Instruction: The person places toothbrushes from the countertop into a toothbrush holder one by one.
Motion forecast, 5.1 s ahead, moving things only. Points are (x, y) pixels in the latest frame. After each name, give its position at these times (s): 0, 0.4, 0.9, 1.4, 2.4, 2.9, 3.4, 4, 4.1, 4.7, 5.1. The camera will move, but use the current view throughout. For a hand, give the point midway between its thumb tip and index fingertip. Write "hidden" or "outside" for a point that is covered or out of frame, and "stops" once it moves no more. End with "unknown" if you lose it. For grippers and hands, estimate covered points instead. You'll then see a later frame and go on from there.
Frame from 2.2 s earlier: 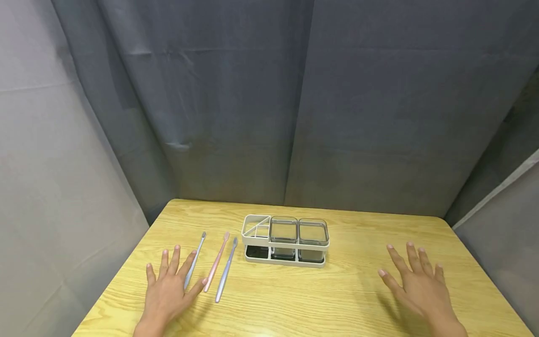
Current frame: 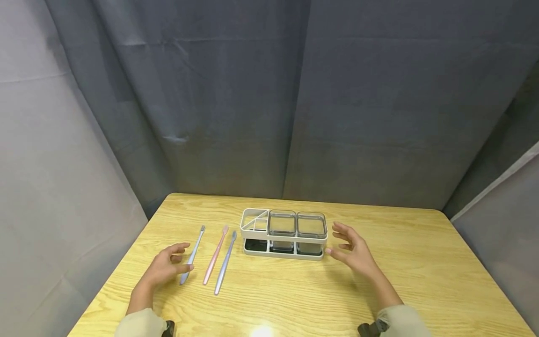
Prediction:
light blue toothbrush: (193, 255) (193, 255) (193, 255) (192, 255) (192, 254) (193, 253) (193, 255) (195, 257) (196, 257) (202, 249) (208, 246)
left hand: (201, 252) (201, 250) (202, 250) (203, 251) (203, 253) (203, 252) (203, 253) (206, 256) (207, 255) (213, 246) (220, 241)
right hand: (337, 233) (330, 228) (326, 224) (322, 224) stops

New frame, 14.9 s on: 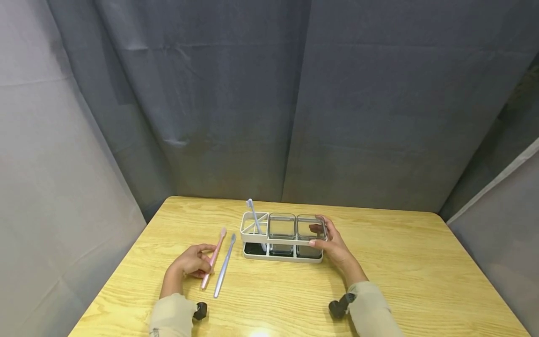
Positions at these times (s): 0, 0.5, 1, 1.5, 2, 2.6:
pink toothbrush: (214, 258) (217, 256) (221, 253) (224, 250) (226, 240) (224, 228)
left hand: (223, 257) (226, 253) (230, 252) (234, 247) (236, 241) (236, 228)

